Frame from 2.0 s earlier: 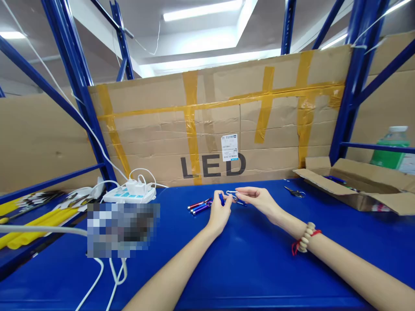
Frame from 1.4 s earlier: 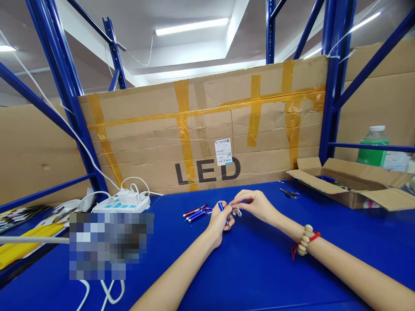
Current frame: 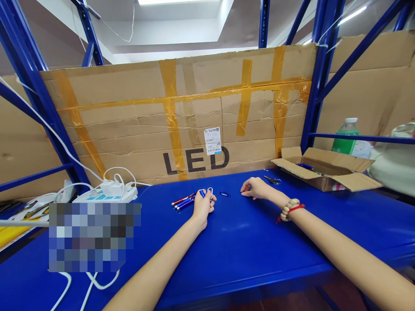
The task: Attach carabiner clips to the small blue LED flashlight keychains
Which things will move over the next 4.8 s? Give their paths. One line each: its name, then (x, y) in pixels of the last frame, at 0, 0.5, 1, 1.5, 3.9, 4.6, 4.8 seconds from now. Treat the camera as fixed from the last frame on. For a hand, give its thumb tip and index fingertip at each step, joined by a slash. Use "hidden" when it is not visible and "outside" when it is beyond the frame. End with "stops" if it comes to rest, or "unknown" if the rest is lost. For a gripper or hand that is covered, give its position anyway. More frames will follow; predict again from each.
silver carabiner clip: (210, 193) (211, 192) (212, 194) (216, 193) (226, 197) (220, 191) (220, 196)
tiny metal ring: (247, 192) (247, 192) (247, 192) (251, 181) hidden hidden hidden
right hand: (241, 196)/(242, 194) (244, 177)/(244, 176) (262, 167)/(262, 166) (253, 182)/(250, 181) (226, 200)/(227, 198) (222, 194)/(222, 190) (221, 196)/(219, 194)

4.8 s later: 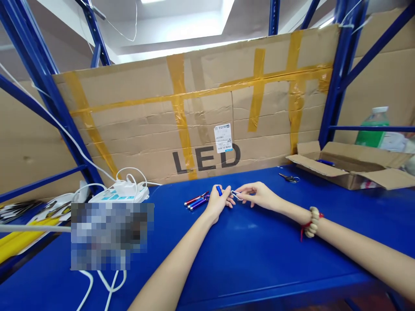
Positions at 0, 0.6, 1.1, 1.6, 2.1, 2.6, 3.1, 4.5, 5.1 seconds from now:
small blue LED flashlight: (219, 191) (219, 191) (222, 193) (222, 193) (223, 192) (225, 193) (225, 192) (232, 195) (231, 197)
silver carabiner clip: (235, 195) (235, 191) (237, 193) (238, 192) (238, 195) (236, 196) (237, 195) (284, 153) hidden
left hand: (231, 186)/(223, 189) (236, 194)/(224, 188) (237, 196)/(226, 191) (238, 195)/(227, 192) (234, 194)/(228, 192) (232, 195)/(229, 193) (234, 192)/(229, 192) (252, 205)/(235, 198) (254, 203)/(234, 202)
right hand: (237, 196)/(234, 193) (237, 192)/(235, 192) (237, 195)/(240, 191) (237, 192)/(238, 192) (235, 199)/(234, 196) (235, 200)/(230, 197) (236, 199)/(234, 202) (288, 156)/(283, 155) (277, 162)/(274, 162)

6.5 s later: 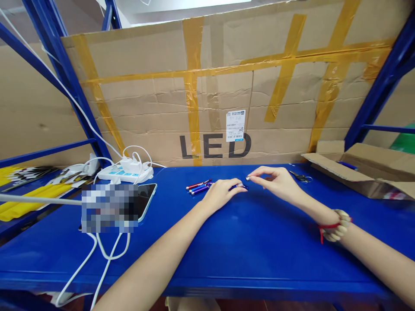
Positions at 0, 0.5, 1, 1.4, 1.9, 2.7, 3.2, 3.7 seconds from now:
small blue LED flashlight: (238, 186) (243, 185) (245, 195) (244, 189) (244, 186) (246, 194) (243, 188) (240, 186)
left hand: (248, 187)/(247, 189) (246, 187)/(252, 189) (248, 197)/(251, 201) (245, 191)/(251, 190) (247, 188)/(250, 191) (247, 196)/(245, 200) (247, 191)/(250, 189) (247, 186)/(246, 179)
right hand: (252, 178)/(251, 179) (250, 185)/(249, 185) (251, 195)/(254, 201) (247, 188)/(252, 199) (252, 186)/(251, 184) (250, 194)/(252, 197) (250, 187)/(252, 196) (266, 158)/(262, 166)

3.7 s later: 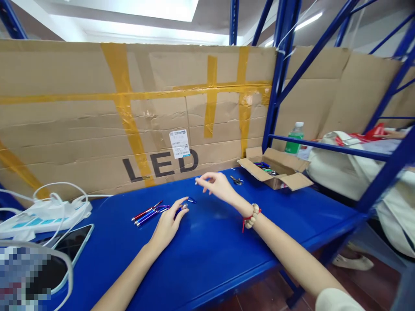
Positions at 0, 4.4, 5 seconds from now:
small blue LED flashlight: (181, 208) (192, 214) (195, 217)
left hand: (186, 208)/(188, 199) (195, 215)/(199, 213) (198, 221)/(199, 213)

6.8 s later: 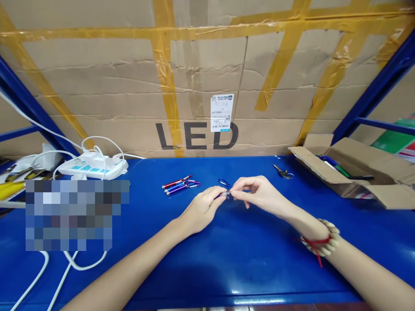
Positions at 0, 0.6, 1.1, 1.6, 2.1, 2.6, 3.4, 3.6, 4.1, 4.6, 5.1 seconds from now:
small blue LED flashlight: (224, 194) (227, 200) (223, 193) (228, 206) (228, 200) (222, 194) (220, 193) (223, 198) (216, 189) stops
left hand: (225, 196)/(230, 198) (226, 201)/(233, 200) (223, 195)/(230, 192) (229, 207)/(235, 211) (226, 203)/(233, 201) (223, 196)/(228, 194) (218, 196)/(225, 196) (222, 200)/(227, 200) (216, 192)/(220, 193) (215, 197)/(218, 195) (214, 197)/(217, 194)
right hand: (231, 196)/(229, 195) (232, 204)/(234, 203) (232, 196)/(230, 188) (236, 205)/(236, 206) (229, 204)/(236, 209) (228, 196)/(232, 191) (228, 194)/(225, 192) (224, 200)/(227, 196) (217, 194)/(221, 189) (217, 199)/(221, 195) (217, 197)/(221, 194)

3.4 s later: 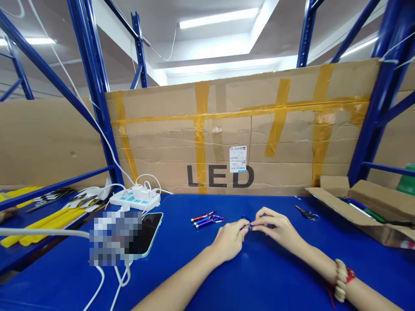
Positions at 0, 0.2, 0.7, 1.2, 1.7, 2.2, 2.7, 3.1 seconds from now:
right hand: (254, 227)/(251, 226) (252, 234)/(254, 232) (244, 228)/(247, 225) (245, 233)/(247, 231) (244, 230)/(248, 229) (246, 227)/(248, 226) (246, 233)/(249, 233) (242, 229)/(249, 238)

